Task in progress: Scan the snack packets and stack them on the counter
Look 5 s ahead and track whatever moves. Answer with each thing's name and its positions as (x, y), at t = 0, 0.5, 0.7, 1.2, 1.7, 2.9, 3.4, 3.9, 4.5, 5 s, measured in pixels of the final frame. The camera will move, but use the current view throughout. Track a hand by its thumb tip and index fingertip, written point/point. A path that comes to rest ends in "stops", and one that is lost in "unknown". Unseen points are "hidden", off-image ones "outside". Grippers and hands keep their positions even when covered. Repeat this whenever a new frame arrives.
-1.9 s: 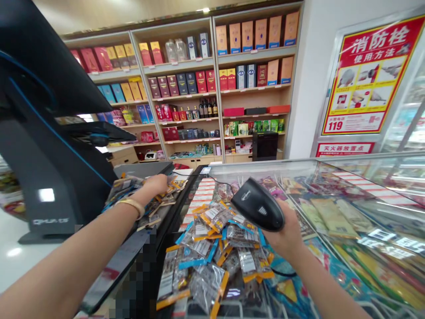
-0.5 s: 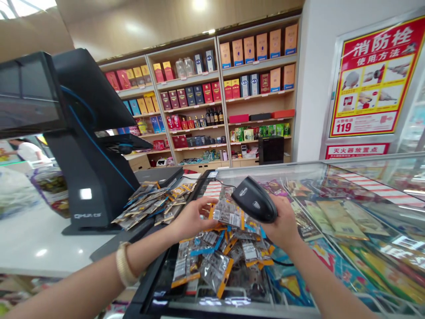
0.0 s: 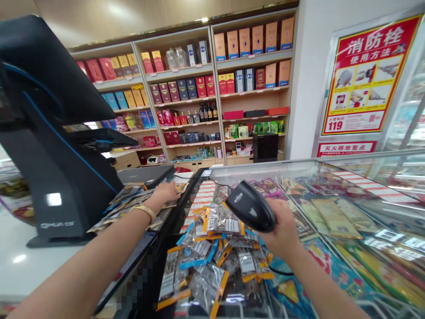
black handheld barcode scanner: (251, 206) (249, 207) (245, 212) (237, 220) (248, 206) (260, 208) (254, 213) (250, 212) (248, 213) (242, 219)
orange-edged snack packet: (178, 187) (181, 177) (181, 176) (197, 194) (207, 192) (219, 212) stops
beige-edged snack packet: hidden hidden hidden hidden hidden hidden hidden (163, 202) (169, 190) (184, 203)
left hand: (181, 196)/(175, 186) (184, 187)/(178, 171) (185, 183)/(183, 164) (200, 209)/(202, 179) (207, 208)/(211, 178) (189, 187)/(186, 183) unknown
right hand: (256, 218)/(253, 210) (255, 219)/(251, 211) (253, 223)/(246, 213) (243, 232)/(240, 224) (255, 220)/(252, 214) (262, 216)/(260, 208) (261, 218)/(254, 211) (258, 221)/(252, 211) (258, 223)/(250, 213) (252, 229)/(244, 217)

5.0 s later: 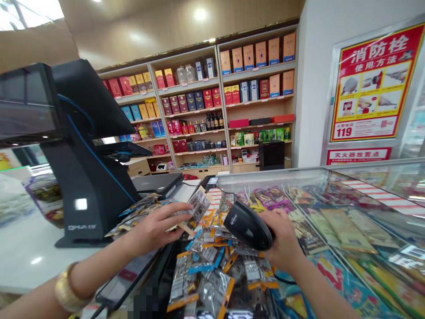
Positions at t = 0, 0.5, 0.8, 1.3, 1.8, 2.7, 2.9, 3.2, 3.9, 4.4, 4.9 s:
black handheld barcode scanner: (248, 227) (246, 228) (264, 208) (262, 210) (259, 212) (237, 246) (243, 236) (252, 223) (254, 218) (255, 220) (252, 231)
beige-edged snack packet: (196, 209) (200, 224) (228, 225) (256, 273) stops
beige-edged snack packet: hidden hidden hidden (188, 215) (188, 215) (198, 226) (198, 225) (219, 264) (214, 315) stops
beige-edged snack packet: hidden hidden hidden hidden hidden hidden hidden (188, 217) (194, 213) (193, 205) (198, 205)
left hand: (180, 226)/(192, 219) (181, 226)/(194, 228) (206, 240)/(224, 227) (186, 222)/(186, 207) (178, 214)/(183, 210) (198, 228)/(201, 212) (197, 232)/(197, 217) (211, 274)/(222, 260) (194, 220)/(193, 205) (194, 209)/(195, 201) (206, 212)/(209, 203)
right hand: (257, 237)/(250, 224) (257, 235)/(249, 223) (271, 221)/(267, 212) (270, 222)/(266, 215) (268, 224)/(262, 215) (252, 249)/(241, 242) (254, 243)/(245, 232) (262, 233)/(255, 224) (260, 229)/(258, 221) (262, 230)/(258, 223) (257, 238)/(251, 229)

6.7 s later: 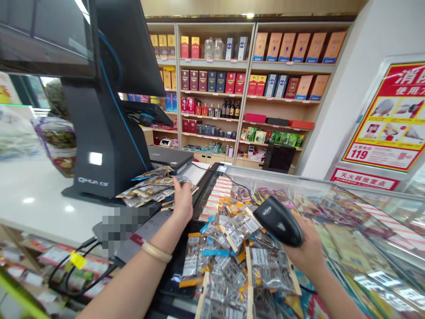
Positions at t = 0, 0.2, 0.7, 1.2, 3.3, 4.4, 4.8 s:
black handheld barcode scanner: (278, 222) (277, 222) (276, 223) (277, 233) (279, 219) (266, 228) (265, 226)
beige snack packet with black characters: (182, 183) (182, 184) (219, 166) (206, 191) (240, 259) stops
blue-edged snack packet: hidden hidden hidden hidden hidden (227, 182) (245, 190)
left hand: (193, 183)/(177, 174) (190, 183)/(174, 175) (212, 185)/(211, 181) (218, 194)/(219, 187) unknown
right hand: (281, 230)/(279, 223) (280, 231)/(277, 224) (281, 231)/(277, 224) (280, 238)/(274, 231) (283, 228)/(280, 220) (278, 237)/(270, 225) (278, 236)/(270, 224)

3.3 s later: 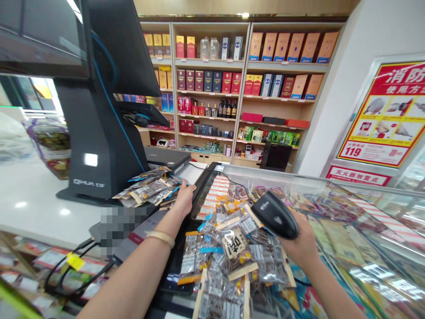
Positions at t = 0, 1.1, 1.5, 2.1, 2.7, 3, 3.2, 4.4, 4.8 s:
black handheld barcode scanner: (274, 215) (262, 225) (261, 222) (290, 211) (280, 213) (278, 215) (275, 216) (267, 215) (275, 213)
blue-edged snack packet: hidden (223, 181) (240, 188) (254, 218) (250, 217) (250, 217) (250, 217) hidden hidden
beige-edged snack packet: hidden hidden hidden hidden hidden hidden (170, 187) (233, 199) (237, 214)
right hand: (278, 224)/(275, 217) (273, 233)/(266, 221) (273, 232)/(266, 221) (288, 221)/(291, 216) (281, 223)/(283, 216) (282, 226)/(281, 219) (282, 226)/(278, 217) (278, 226)/(274, 218) (281, 224)/(279, 215)

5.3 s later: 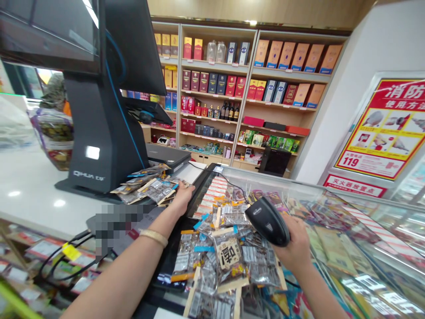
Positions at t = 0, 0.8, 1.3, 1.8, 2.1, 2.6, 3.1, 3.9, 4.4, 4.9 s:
black handheld barcode scanner: (267, 222) (265, 224) (254, 228) (269, 220) (269, 222) (267, 223) (266, 223) (257, 231) (268, 228) (266, 227)
tan-edged snack packet: (184, 185) (204, 186) (222, 191) (233, 213) (233, 216) (233, 216) (233, 216) hidden hidden hidden
beige snack packet with black characters: hidden hidden hidden hidden (160, 191) (155, 188) (196, 180) (216, 204) (221, 223) (219, 223)
left hand: (197, 185)/(186, 177) (211, 189)/(202, 176) (224, 202)/(216, 177) (234, 219)/(237, 200) (222, 201)/(224, 189) (173, 194)/(171, 183) (191, 176)/(190, 173) (221, 196)/(219, 201) (220, 204)/(221, 204) (181, 196)/(177, 189)
right hand: (273, 231)/(270, 221) (272, 233)/(267, 223) (264, 238)/(257, 229) (273, 231)/(270, 222) (273, 231)/(271, 221) (273, 231)/(269, 222) (273, 231)/(269, 223) (264, 239)/(258, 232) (273, 235)/(268, 225) (273, 235)/(267, 227)

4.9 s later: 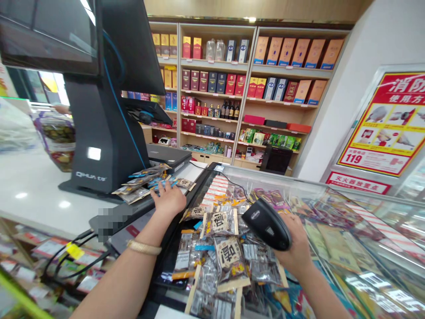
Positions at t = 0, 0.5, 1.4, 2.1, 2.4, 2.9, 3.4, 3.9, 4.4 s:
black handheld barcode scanner: (266, 224) (266, 223) (259, 226) (282, 218) (275, 220) (274, 220) (264, 222) (254, 230) (266, 228)
blue-edged snack packet: (161, 185) (210, 182) (223, 189) (238, 207) (234, 207) (234, 207) (234, 207) hidden hidden
blue-edged snack packet: hidden hidden (171, 190) (171, 190) (168, 188) (177, 180) (215, 183) (227, 192) (236, 203)
left hand: (181, 195)/(177, 188) (203, 181)/(197, 171) (220, 196)/(214, 193) (228, 216)/(230, 208) (192, 194)/(191, 189) (188, 186)/(187, 176) (210, 189)/(208, 174) (221, 199)/(224, 182) (226, 210)/(236, 193)
right hand: (273, 232)/(267, 225) (274, 233)/(268, 224) (269, 235)/(263, 227) (281, 227)/(281, 215) (277, 228)/(277, 225) (277, 228)/(276, 221) (271, 231)/(267, 222) (265, 238)/(258, 226) (271, 235)/(267, 225)

